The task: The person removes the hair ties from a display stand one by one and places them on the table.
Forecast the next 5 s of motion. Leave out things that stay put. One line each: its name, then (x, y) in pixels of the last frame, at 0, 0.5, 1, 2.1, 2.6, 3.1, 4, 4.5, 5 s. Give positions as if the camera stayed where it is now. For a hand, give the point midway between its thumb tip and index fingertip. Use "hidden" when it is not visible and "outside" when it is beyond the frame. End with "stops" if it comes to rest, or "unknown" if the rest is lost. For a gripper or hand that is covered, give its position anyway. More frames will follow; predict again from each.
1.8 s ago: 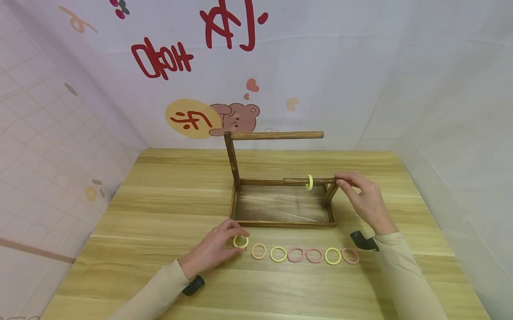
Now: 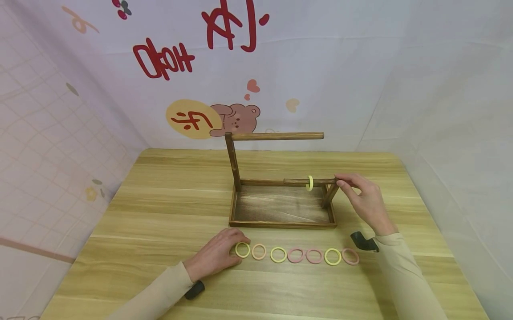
left hand: (245, 254) (247, 246) (249, 234) (268, 211) (277, 195) (284, 186) (288, 179) (299, 185) (307, 185)

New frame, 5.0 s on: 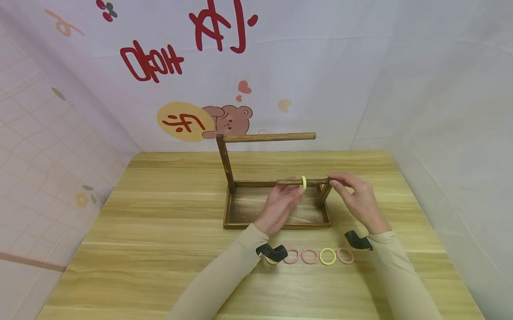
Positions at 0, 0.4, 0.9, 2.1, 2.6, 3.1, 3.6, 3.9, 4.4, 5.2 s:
yellow hair tie: (304, 183) (304, 181) (304, 181) (292, 178) (286, 177) (277, 178) (267, 179) (260, 179) (249, 184) (230, 203)
left hand: (300, 186) (304, 186) (307, 186) (296, 179) (290, 178) (282, 179) (272, 180) (264, 180) (252, 186) (234, 204)

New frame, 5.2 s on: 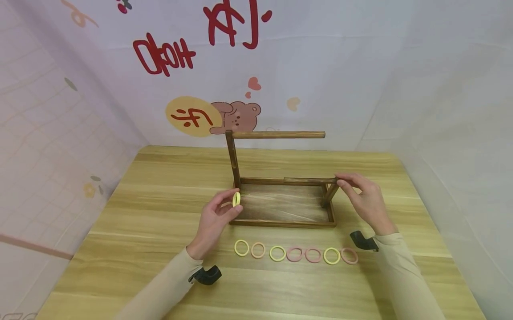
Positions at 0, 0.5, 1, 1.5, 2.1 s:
yellow hair tie: (236, 199) (235, 216) (230, 229) (226, 239) (223, 245)
left hand: (241, 200) (241, 218) (235, 231) (230, 243) (227, 248)

